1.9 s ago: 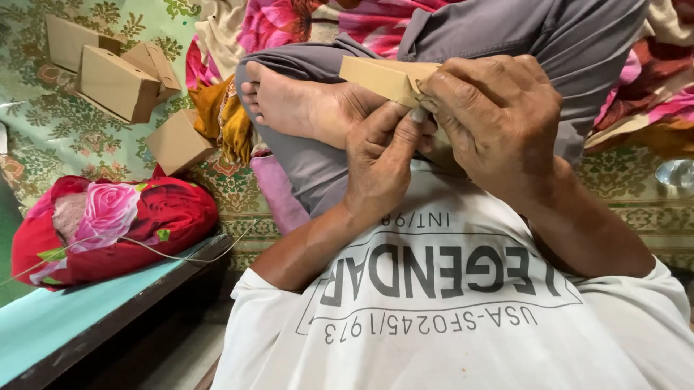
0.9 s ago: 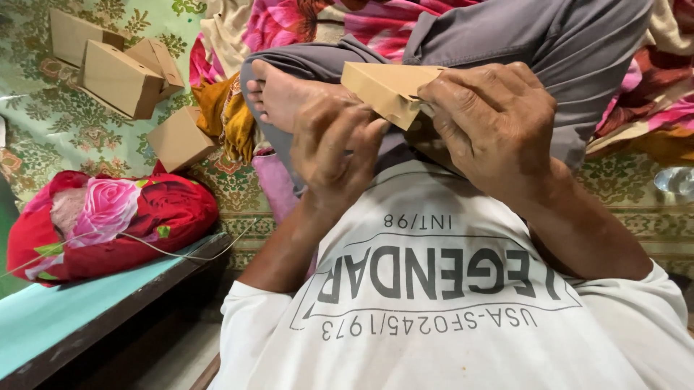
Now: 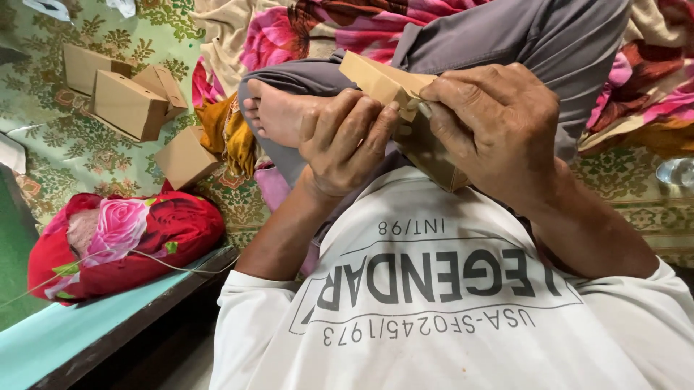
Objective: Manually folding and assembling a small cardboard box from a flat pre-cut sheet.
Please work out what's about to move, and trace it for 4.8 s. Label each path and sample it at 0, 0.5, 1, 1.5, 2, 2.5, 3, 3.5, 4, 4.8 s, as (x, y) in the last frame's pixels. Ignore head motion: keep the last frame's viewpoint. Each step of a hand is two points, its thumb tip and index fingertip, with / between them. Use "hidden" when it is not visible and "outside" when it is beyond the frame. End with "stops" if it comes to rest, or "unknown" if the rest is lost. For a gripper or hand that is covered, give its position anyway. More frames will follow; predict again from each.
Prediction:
brown cardboard box: (412, 106) (408, 102) (415, 98) (410, 99) (411, 99) (408, 83) (433, 78) (442, 78) (493, 71) (507, 76)
left hand: (391, 114)/(394, 111) (386, 120)/(396, 108) (390, 113)/(405, 105) (386, 113)/(397, 103) (391, 100)/(397, 96) (422, 117)/(408, 93) (424, 71)/(431, 84) (438, 68)/(437, 92) (490, 66)/(501, 55) (508, 124)/(527, 119)
right hand: (433, 95)/(431, 92) (431, 96)/(430, 90) (432, 87)/(431, 76) (430, 82)/(428, 78) (443, 66)/(432, 65) (446, 57)/(442, 61) (466, 60)/(462, 56) (478, 46)/(474, 46) (524, 95)/(522, 84) (533, 151)/(553, 117)

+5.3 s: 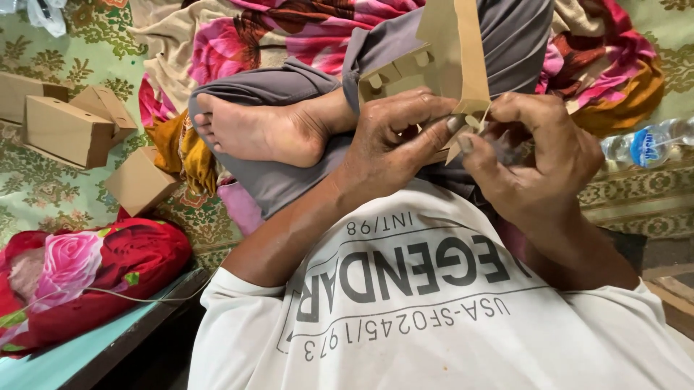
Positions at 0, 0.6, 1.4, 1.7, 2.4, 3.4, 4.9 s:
brown cardboard box: (442, 78) (435, 74) (422, 79) (415, 79) (395, 84) (390, 76) (389, 74)
left hand: (451, 120)/(466, 107) (437, 114)/(436, 111) (427, 126)/(428, 116) (417, 120)/(418, 112) (420, 134)/(414, 134) (389, 113)/(391, 137) (413, 134)/(410, 131)
right hand: (471, 132)/(500, 114) (478, 123)/(484, 115) (470, 118)/(474, 108) (464, 115)/(466, 111) (445, 119)/(452, 107) (431, 121)/(432, 114) (437, 111)/(439, 115)

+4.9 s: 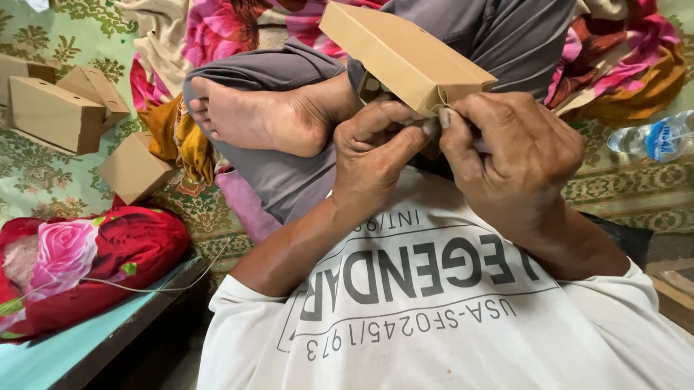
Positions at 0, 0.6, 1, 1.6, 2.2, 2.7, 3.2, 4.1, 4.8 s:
left hand: (429, 128)/(426, 126) (426, 127)/(425, 129) (417, 129)/(413, 134) (399, 123)/(405, 135) (406, 128)/(408, 126) (414, 130)/(410, 127) (411, 125)/(409, 129) (413, 131)/(410, 131) (406, 132)/(404, 138)
right hand: (457, 105)/(459, 109) (441, 111)/(449, 106) (436, 114)/(444, 110) (434, 117)/(439, 110) (441, 112)/(445, 108) (450, 116)/(447, 114) (446, 115)/(446, 115) (442, 124)/(450, 125) (442, 131)/(445, 128)

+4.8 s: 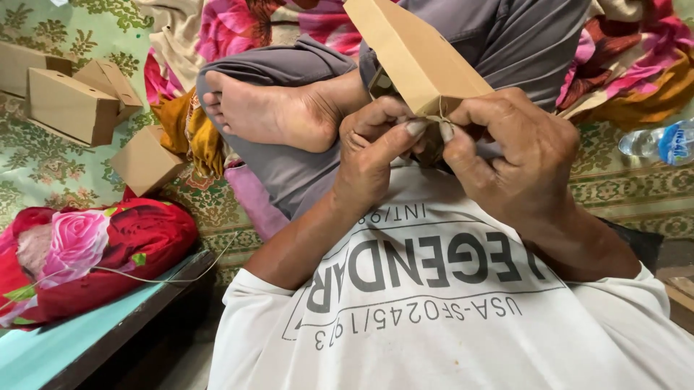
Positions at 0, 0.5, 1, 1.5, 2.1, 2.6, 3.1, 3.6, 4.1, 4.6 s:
brown cardboard box: (416, 63) (418, 62) (416, 62) (416, 63) (418, 64) (421, 65) (424, 64) (428, 66) (426, 68) (426, 73)
left hand: (418, 124)/(416, 131) (423, 122)/(419, 131) (426, 124)/(422, 130) (426, 130)/(421, 130) (433, 132)/(430, 123) (425, 126)/(430, 119) (429, 124)/(434, 115) (434, 117)/(439, 106) (433, 123)/(440, 114) (438, 128)/(444, 121)
right hand: (455, 124)/(457, 121) (451, 115)/(457, 110) (462, 109)/(461, 112) (454, 115)/(457, 115) (451, 107)/(460, 112) (454, 105)/(459, 112) (460, 103)/(465, 107) (458, 101)/(464, 111) (457, 106)/(467, 111) (463, 110)/(472, 113)

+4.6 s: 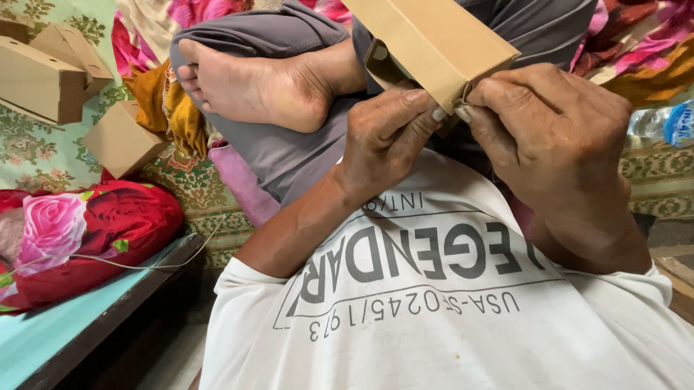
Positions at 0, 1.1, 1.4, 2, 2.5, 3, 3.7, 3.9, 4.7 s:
brown cardboard box: (429, 46) (432, 43) (432, 44) (435, 43) (436, 40) (435, 43) (434, 43) (433, 45) (428, 30)
left hand: (441, 110)/(448, 103) (440, 106)/(451, 94) (441, 106)/(451, 99) (431, 110)/(446, 96) (443, 107)/(450, 87) (443, 106)/(448, 91) (405, 81)/(425, 104) (412, 74)/(416, 106) (424, 69)/(411, 108)
right hand: (470, 90)/(480, 93) (464, 93)/(479, 95) (468, 92)/(477, 96) (476, 96)/(477, 93) (472, 91)/(481, 92) (469, 91)/(478, 92) (470, 90)/(481, 91) (462, 99)/(474, 92) (459, 83)/(471, 79)

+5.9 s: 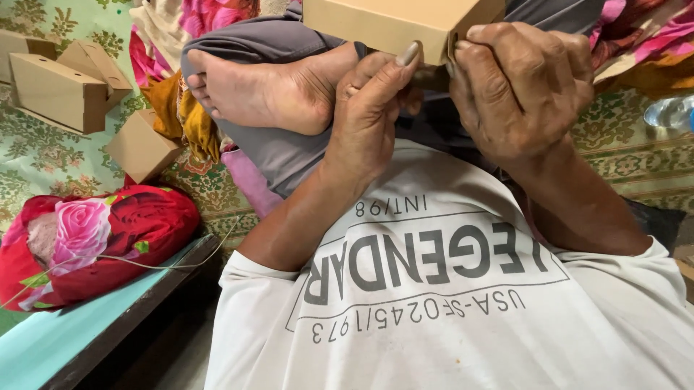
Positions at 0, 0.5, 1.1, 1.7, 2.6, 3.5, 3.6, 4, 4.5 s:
brown cardboard box: (407, 26) (426, 25) (390, 57) (331, 91) (331, 79) (329, 78) (329, 79) (328, 78) (321, 81)
left hand: (412, 60)/(406, 84) (440, 80)/(445, 78) (367, 72)/outside (249, 77)/(244, 42) (243, 100)/(232, 67) (250, 93)/(234, 66) (247, 94)/(235, 69) (249, 96)/(238, 74) (241, 101)/(240, 97)
right hand: (453, 58)/(465, 46) outside outside/(438, 19) (258, 29)/(272, 52) (264, 92)/(255, 92) (246, 85)/(257, 93) (248, 85)/(257, 95) (252, 84)/(265, 98) (246, 84)/(255, 96)

